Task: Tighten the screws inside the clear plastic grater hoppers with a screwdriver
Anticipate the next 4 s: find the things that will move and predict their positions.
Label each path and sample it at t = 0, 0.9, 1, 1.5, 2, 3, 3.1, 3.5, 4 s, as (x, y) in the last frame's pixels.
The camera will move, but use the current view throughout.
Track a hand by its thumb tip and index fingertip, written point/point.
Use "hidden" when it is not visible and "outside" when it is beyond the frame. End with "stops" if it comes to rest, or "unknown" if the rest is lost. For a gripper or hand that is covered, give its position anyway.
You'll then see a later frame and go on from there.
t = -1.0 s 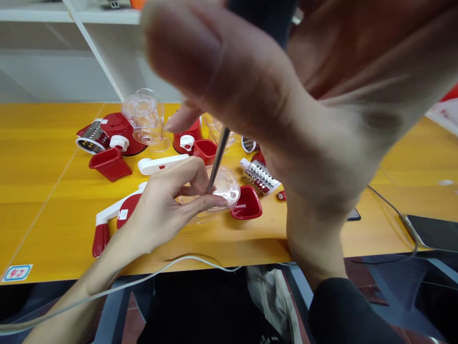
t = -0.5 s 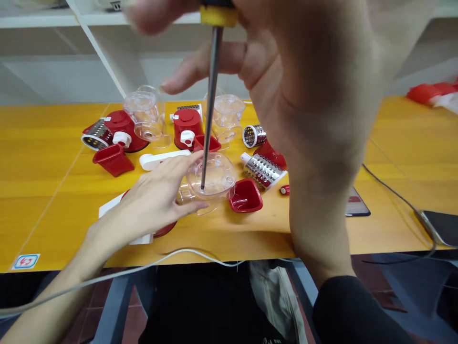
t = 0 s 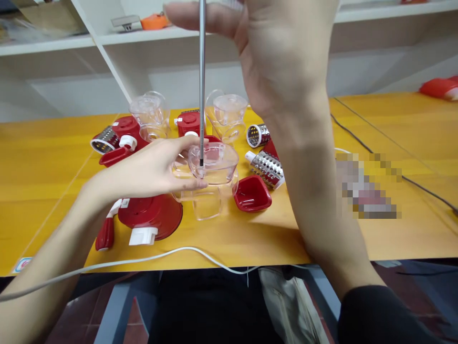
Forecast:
black and yellow screwdriver: (203, 24) (225, 18) (220, 13) (214, 1) (227, 8) (310, 6) (319, 2) (265, 50) (294, 62)
left hand: (209, 180)/(206, 153) (211, 175)/(210, 148) (210, 175)/(209, 148) (210, 176)/(211, 152) (209, 177)/(209, 152) (223, 205)/(220, 152) (227, 202)/(221, 150) (224, 200)/(220, 149) (219, 196)/(219, 150)

